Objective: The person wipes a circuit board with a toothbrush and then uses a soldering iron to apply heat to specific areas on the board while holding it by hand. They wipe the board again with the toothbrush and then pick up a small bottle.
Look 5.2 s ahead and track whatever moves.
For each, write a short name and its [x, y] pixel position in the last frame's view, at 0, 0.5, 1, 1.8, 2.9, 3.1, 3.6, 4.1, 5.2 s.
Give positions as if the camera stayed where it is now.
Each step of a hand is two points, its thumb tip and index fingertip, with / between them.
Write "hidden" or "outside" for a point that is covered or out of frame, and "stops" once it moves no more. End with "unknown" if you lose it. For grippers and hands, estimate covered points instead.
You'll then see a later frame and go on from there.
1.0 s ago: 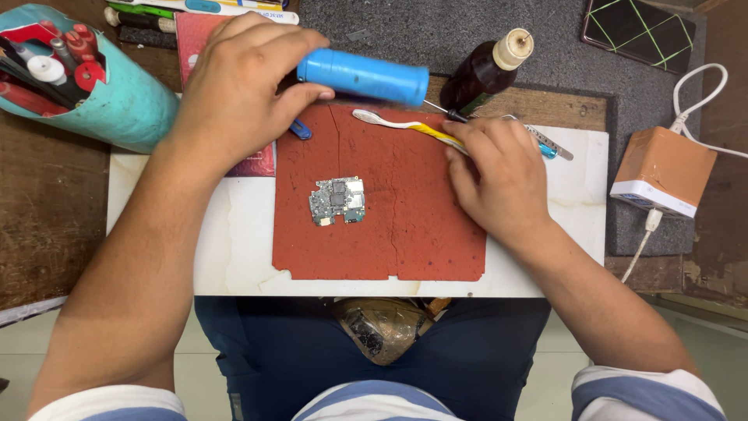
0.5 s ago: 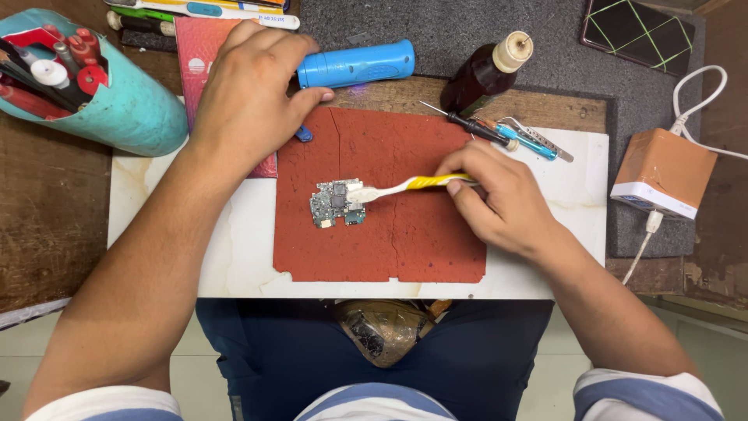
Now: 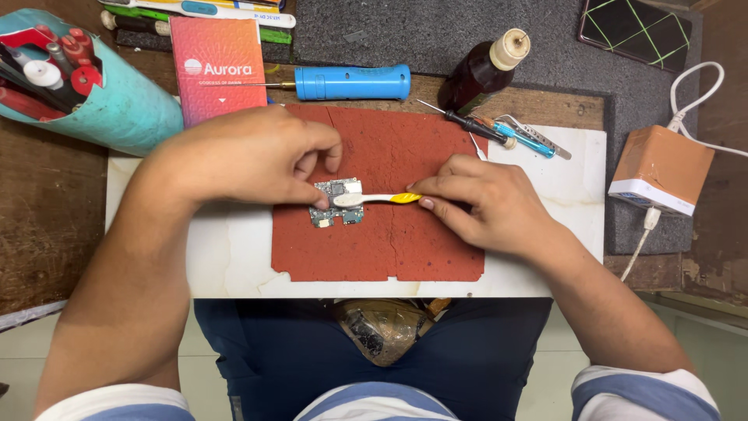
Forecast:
left hand: [325, 204]/[327, 171] [323, 222]/[359, 177] stops
right hand: [427, 205]/[418, 192] [435, 216]/[411, 203] [444, 215]/[424, 203] [441, 218]/[421, 204] [433, 223]/[411, 208] stops

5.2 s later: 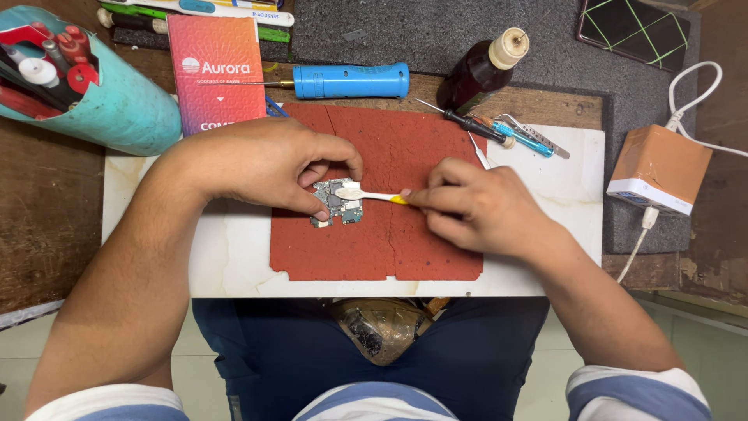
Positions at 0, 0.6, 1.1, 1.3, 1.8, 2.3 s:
white and yellow toothbrush: [401, 200] [412, 206] [448, 184] [463, 149] [474, 166] [474, 166]
dark brown bottle with cream cap: [480, 71] [480, 71] [480, 71] [480, 71] [480, 71] [484, 115]
right hand: [433, 219]/[413, 204] [437, 219]/[419, 205] [479, 194]/[461, 180] [486, 171]/[477, 152] [473, 118]/[530, 46] [481, 158]/[470, 79]

